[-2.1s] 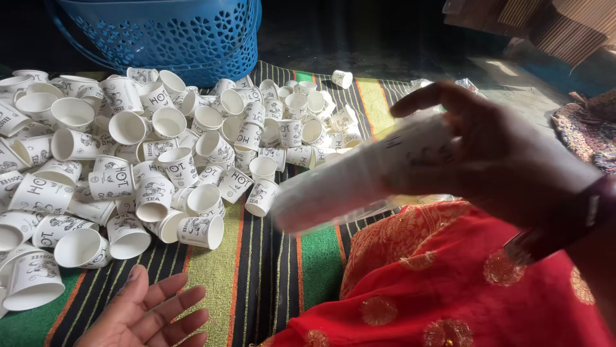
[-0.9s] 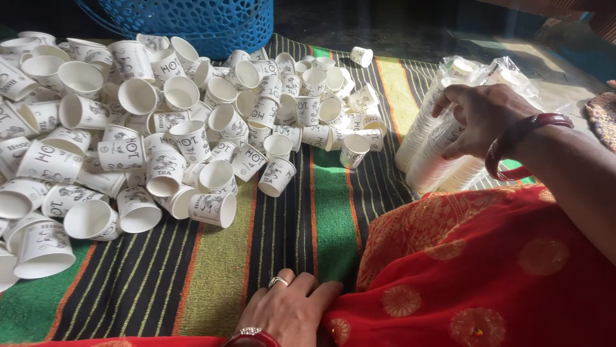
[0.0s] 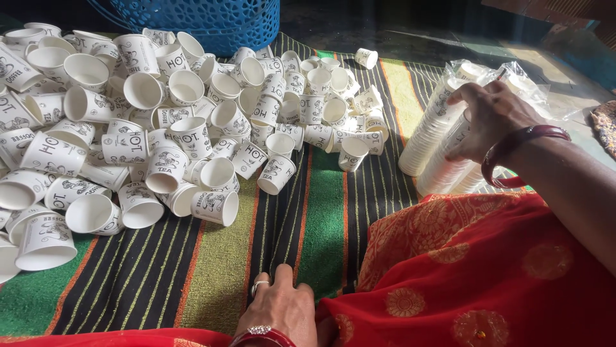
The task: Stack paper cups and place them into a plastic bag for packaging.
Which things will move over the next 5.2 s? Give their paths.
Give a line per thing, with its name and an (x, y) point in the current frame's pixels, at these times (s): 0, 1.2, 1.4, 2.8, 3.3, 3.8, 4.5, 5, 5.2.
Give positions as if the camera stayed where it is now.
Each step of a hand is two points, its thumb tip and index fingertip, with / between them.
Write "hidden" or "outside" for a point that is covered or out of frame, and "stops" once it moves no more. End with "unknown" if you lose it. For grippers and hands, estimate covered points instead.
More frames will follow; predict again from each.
short stack of printed paper cups: hidden hidden hidden hidden hidden (196, 238) (234, 240) (230, 241) (226, 245)
right hand: (446, 162)/(454, 101) (441, 93)/(457, 65) (349, 159)/(354, 136) (240, 296)/(247, 279) (242, 298)/(249, 281) (195, 284)/(218, 209) (223, 243)/(238, 201) (213, 247)/(227, 198) (209, 264)/(213, 206)

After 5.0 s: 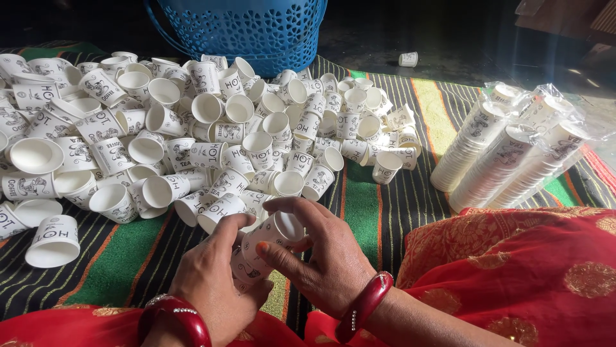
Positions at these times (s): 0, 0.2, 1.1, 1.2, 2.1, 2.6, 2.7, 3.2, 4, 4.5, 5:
short stack of printed paper cups: (270, 245) (268, 248) (272, 239) (273, 239) (270, 249) (271, 256) (271, 258) (270, 263) (268, 257) (273, 250) (269, 244)
white printed paper cup: hidden hidden hidden hidden (198, 260) (202, 252) (201, 250) (207, 239) (225, 241) (249, 246) hidden
left hand: (272, 281)/(249, 219) (278, 276)/(252, 212) (278, 280)/(260, 210) (254, 281)/(252, 208) (221, 269)/(198, 225) (217, 234)/(181, 234) (210, 223)/(179, 228) (201, 209)/(187, 223) (223, 216)/(212, 229) (242, 221)/(237, 230) (231, 223)/(224, 235)
right hand: (261, 247)/(270, 205) (257, 262)/(259, 212) (259, 271)/(271, 227) (259, 270)/(274, 225) (259, 283)/(284, 236) (265, 288)/(281, 242) (265, 290)/(281, 243) (265, 296)/(282, 248) (260, 291)/(280, 241) (256, 281)/(283, 232) (259, 277)/(282, 234)

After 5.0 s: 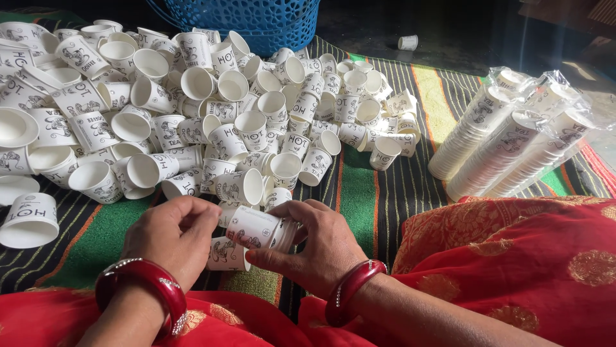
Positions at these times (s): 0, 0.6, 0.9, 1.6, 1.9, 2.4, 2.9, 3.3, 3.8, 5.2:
short stack of printed paper cups: (262, 230) (269, 228) (273, 224) (265, 232) (265, 231) (267, 231) (273, 230) (269, 226) (275, 224) (277, 217)
white printed paper cup: (227, 254) (238, 257) (212, 225) (214, 217) (215, 215) (217, 212) (243, 225) hidden hidden hidden
white printed paper cup: (240, 186) (240, 186) (240, 186) (240, 186) (240, 186) (240, 186) (240, 186) (240, 186) (239, 189) (227, 197)
white printed paper cup: hidden hidden hidden hidden hidden hidden hidden hidden (232, 223) (240, 250)
left hand: (222, 208)/(215, 221) (222, 280)/(219, 251) (222, 229)/(193, 215) (213, 196)/(193, 202) (213, 193)/(197, 201) (213, 190)/(198, 197) (241, 199)/(230, 207) (245, 192)/(219, 193) (231, 220)/(224, 161) (227, 185)/(210, 174)
right hand: (250, 263)/(275, 220) (258, 258)/(282, 214) (261, 250)/(287, 210) (255, 262)/(278, 222) (254, 263)/(276, 220) (254, 263)/(275, 220) (252, 258)/(278, 216) (252, 259)/(277, 213) (267, 251)/(292, 211) (267, 244)/(288, 204)

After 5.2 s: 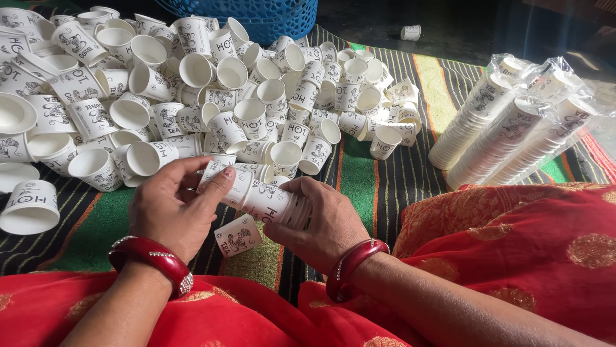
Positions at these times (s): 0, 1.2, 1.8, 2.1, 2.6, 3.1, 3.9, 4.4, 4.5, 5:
short stack of printed paper cups: (277, 205) (293, 177) (293, 176) (290, 180) (287, 186) (275, 192) (268, 206) (270, 205) (269, 206) (274, 210)
white printed paper cup: (238, 236) (238, 236) (255, 237) (252, 243) (204, 196) (194, 189) (211, 185) (217, 186) (223, 185) (255, 197)
left hand: (227, 173)/(211, 163) (241, 178)/(230, 167) (281, 249)/(263, 217) (281, 267)/(262, 232) (226, 188)/(195, 186) (212, 179)/(187, 173) (214, 170)/(205, 162) (233, 175)/(210, 163) (237, 178)/(216, 169) (266, 198)/(244, 181)
right hand: (267, 231)/(288, 193) (277, 200)/(310, 177) (277, 201)/(310, 177) (278, 202)/(310, 178) (274, 209)/(305, 180) (266, 219)/(292, 186) (263, 233)/(283, 191) (262, 235)/(282, 192) (263, 235)/(283, 193) (259, 245)/(277, 191)

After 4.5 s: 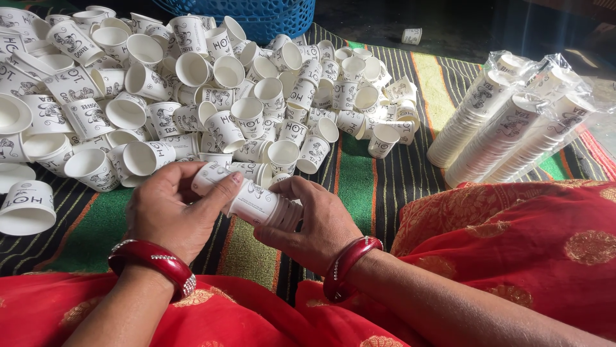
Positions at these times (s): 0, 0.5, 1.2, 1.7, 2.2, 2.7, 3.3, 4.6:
short stack of printed paper cups: (265, 206) (270, 210) (265, 200) (267, 200) (272, 198) (273, 195) (273, 201) (273, 207)
white printed paper cup: (218, 186) (249, 198) hidden hidden hidden hidden hidden hidden
white printed paper cup: (214, 170) (214, 170) (214, 170) (208, 185) (212, 193) (195, 189) (204, 181) (224, 186)
left hand: (232, 178)/(211, 170) (261, 198)/(239, 181) (231, 208)/(198, 148) (214, 212)/(212, 193) (221, 217)/(214, 208) (215, 201)/(170, 167) (206, 178)/(174, 169) (220, 176)/(209, 179)
right hand: (258, 236)/(279, 193) (254, 246)/(273, 191) (255, 228)/(279, 189) (256, 227)/(282, 190) (260, 224)/(285, 190) (262, 223)/(287, 188) (262, 227)/(287, 191) (259, 235)/(282, 195)

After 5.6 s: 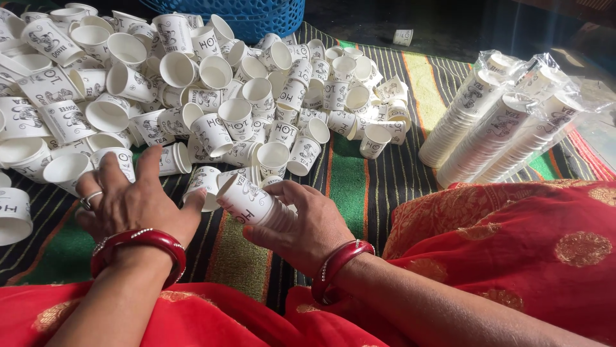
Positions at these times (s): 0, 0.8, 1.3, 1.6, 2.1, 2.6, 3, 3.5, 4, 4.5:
short stack of printed paper cups: (256, 204) (259, 205) (260, 207) (259, 211) (257, 215) (259, 213) (258, 216) (258, 205) (259, 203) (258, 216)
white printed paper cup: hidden (142, 201) (165, 194) (168, 186) (201, 187) (237, 202) hidden hidden hidden hidden
white printed paper cup: (203, 187) (203, 187) (203, 187) (203, 187) (203, 187) (203, 187) (203, 187) (214, 193) (201, 193) (208, 170)
left hand: (199, 191)/(157, 150) (165, 229)/(103, 196) (189, 199)/(134, 188) (185, 175)/(154, 175) (222, 176)/(182, 176) (247, 195)/(218, 195) (248, 187)/(228, 202) (220, 210)/(215, 162) (214, 205)/(194, 165) (227, 178)/(188, 166)

